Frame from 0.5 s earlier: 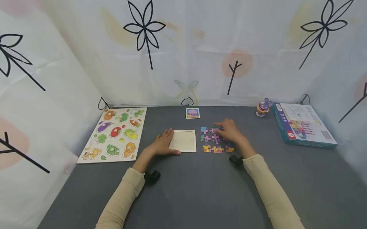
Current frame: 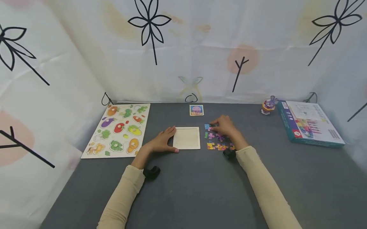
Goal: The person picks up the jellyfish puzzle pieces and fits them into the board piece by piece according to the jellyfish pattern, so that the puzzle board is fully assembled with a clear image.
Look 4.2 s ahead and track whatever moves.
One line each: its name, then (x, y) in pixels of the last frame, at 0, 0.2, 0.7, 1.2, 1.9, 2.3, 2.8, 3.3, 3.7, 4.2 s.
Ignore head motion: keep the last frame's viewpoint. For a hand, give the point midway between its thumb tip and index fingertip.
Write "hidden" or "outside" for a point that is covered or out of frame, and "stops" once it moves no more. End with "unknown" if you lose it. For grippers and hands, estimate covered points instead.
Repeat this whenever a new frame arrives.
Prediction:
blue and pink corner puzzle piece: (208, 127) (208, 126) (183, 130) stops
pink jellyfish head puzzle piece: (219, 128) (219, 128) (219, 128) (219, 128) (218, 128) (211, 123) (188, 128) stops
right hand: (210, 126) (208, 125) (184, 129) (190, 125) (222, 127) (214, 124) (191, 128) (187, 129) (195, 125) (232, 127)

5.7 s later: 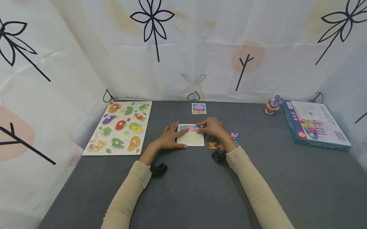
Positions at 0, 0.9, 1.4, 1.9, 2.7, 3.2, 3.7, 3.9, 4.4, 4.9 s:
green and purple puzzle piece: (212, 135) (212, 135) (211, 133) (191, 131) (184, 132) stops
pink center puzzle piece: (222, 135) (222, 135) (222, 135) (222, 135) (222, 135) (222, 135) (222, 135) (222, 135) (221, 134) (193, 132)
right hand: (196, 128) (211, 131) (212, 133) (193, 131) (183, 131) (184, 131) (206, 126) (220, 130) (223, 134) (195, 132)

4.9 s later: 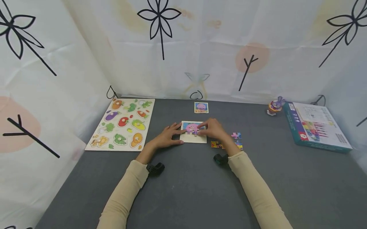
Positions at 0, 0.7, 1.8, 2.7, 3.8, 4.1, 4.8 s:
pink and blue edge puzzle piece: (236, 135) (236, 135) (236, 135) (202, 130) stops
right hand: (197, 131) (191, 132) (239, 135) (202, 131) (199, 132) (199, 131) (208, 135)

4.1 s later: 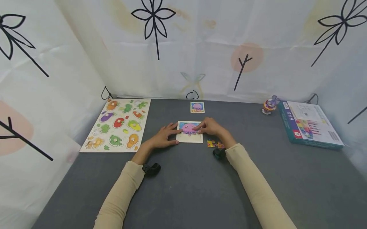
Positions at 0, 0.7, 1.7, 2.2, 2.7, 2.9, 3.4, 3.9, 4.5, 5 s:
yellow-orange corner puzzle piece: (211, 144) (211, 144) (210, 138) (185, 135) stops
orange and pink edge puzzle piece: (220, 145) (220, 145) (220, 145) (220, 145) (220, 145) (220, 145) (220, 145) (220, 145) (220, 144) (199, 136)
right hand: (195, 131) (204, 135) (209, 139) (187, 136) (184, 135) (183, 135) (182, 135) (208, 132) (223, 146) (203, 138)

